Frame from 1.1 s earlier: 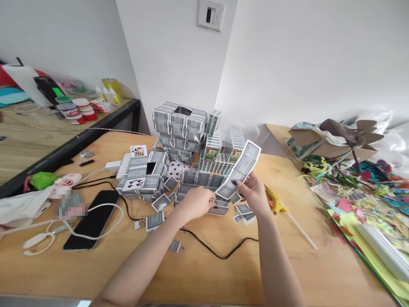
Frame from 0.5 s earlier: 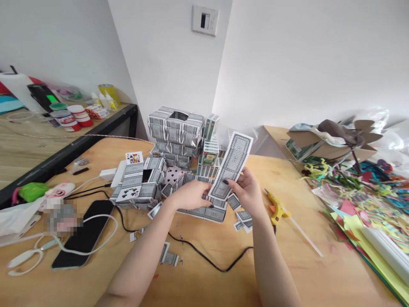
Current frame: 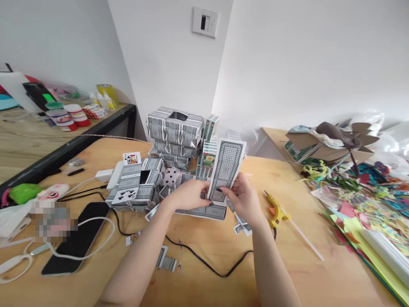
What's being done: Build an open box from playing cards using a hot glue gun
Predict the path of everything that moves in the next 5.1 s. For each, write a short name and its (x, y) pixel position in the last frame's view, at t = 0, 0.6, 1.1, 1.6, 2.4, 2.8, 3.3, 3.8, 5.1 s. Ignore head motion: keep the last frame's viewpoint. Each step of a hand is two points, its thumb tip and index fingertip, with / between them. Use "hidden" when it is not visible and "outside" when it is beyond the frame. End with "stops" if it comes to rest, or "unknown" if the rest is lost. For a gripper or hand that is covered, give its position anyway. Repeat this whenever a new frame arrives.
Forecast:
long strip of grey-backed playing cards: (226, 171) (228, 169) (231, 166) (230, 164) (226, 177) (213, 196) (220, 209) (227, 224) hidden
open playing-card box: (203, 201) (204, 202) (206, 198) (205, 193) (197, 194) (197, 194) (197, 194) (203, 198) (220, 217)
playing-card strip with face-up end cards: (129, 177) (129, 177) (129, 177) (129, 177) (130, 167) (172, 172) (214, 199) (240, 218) (256, 228)
left hand: (211, 204)/(216, 196) (211, 200)/(212, 200) (213, 196)/(214, 194) (206, 207)/(204, 199) (141, 176)/(130, 164) (176, 187)/(168, 170) (211, 197)/(214, 190) (181, 198)/(174, 186) (171, 228)/(175, 216)
right hand: (223, 188)/(227, 182) (224, 196)/(222, 187) (225, 195)/(223, 186) (227, 191)/(225, 183) (233, 200)/(234, 200) (217, 220)/(218, 216) (228, 207)/(221, 200) (242, 207)/(237, 203) (255, 218)/(248, 214)

